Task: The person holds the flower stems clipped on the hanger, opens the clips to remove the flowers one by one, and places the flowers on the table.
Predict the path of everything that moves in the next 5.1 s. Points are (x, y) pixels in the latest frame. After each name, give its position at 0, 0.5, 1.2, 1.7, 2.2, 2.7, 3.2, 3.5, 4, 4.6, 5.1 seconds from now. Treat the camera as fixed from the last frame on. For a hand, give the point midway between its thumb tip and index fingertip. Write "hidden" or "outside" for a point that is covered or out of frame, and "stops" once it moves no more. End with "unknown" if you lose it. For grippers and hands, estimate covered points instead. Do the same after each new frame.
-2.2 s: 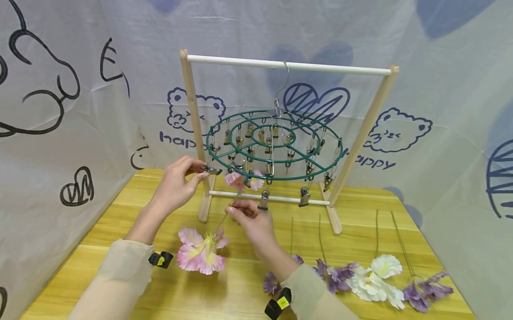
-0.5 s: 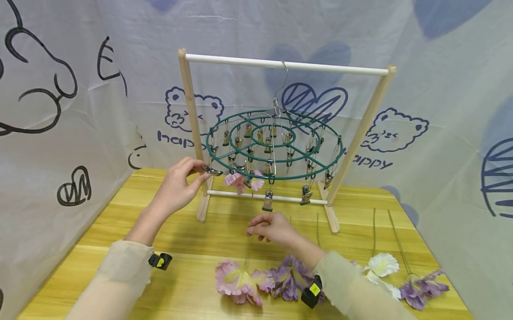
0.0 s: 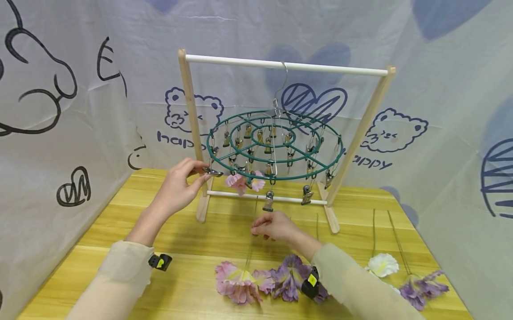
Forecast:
right hand: (250, 225) (250, 228) (249, 233) (249, 235) (252, 228) (267, 194) (270, 173) (268, 168) (258, 159) (249, 153) (246, 154)

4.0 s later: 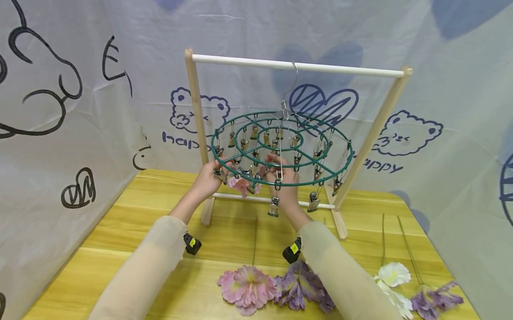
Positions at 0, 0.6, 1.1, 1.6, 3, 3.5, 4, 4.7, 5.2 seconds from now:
pink flower: (245, 183) (245, 183) (245, 186) (248, 190) (263, 196) (274, 198) (277, 199) (274, 198) (272, 202)
round green clip hanger: (281, 148) (281, 148) (281, 148) (284, 148) (287, 148) (293, 148) stops
left hand: (232, 163) (237, 162) (238, 162) (246, 160) (259, 159) (263, 161) (267, 163) stops
right hand: (264, 162) (255, 155) (252, 156) (259, 158) (265, 162) (272, 164) (274, 166) (278, 170) (282, 170)

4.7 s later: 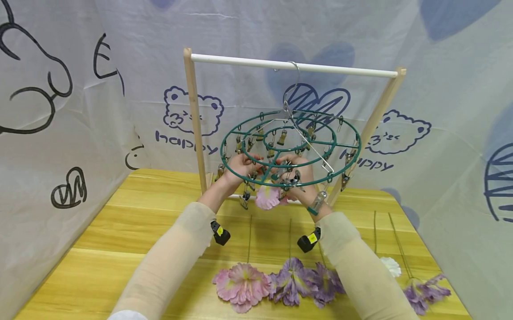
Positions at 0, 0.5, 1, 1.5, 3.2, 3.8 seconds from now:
pink flower: (269, 196) (266, 200) (264, 206) (256, 214) (216, 240) (199, 256)
left hand: (260, 161) (261, 163) (258, 169) (253, 178) (226, 198) (216, 213)

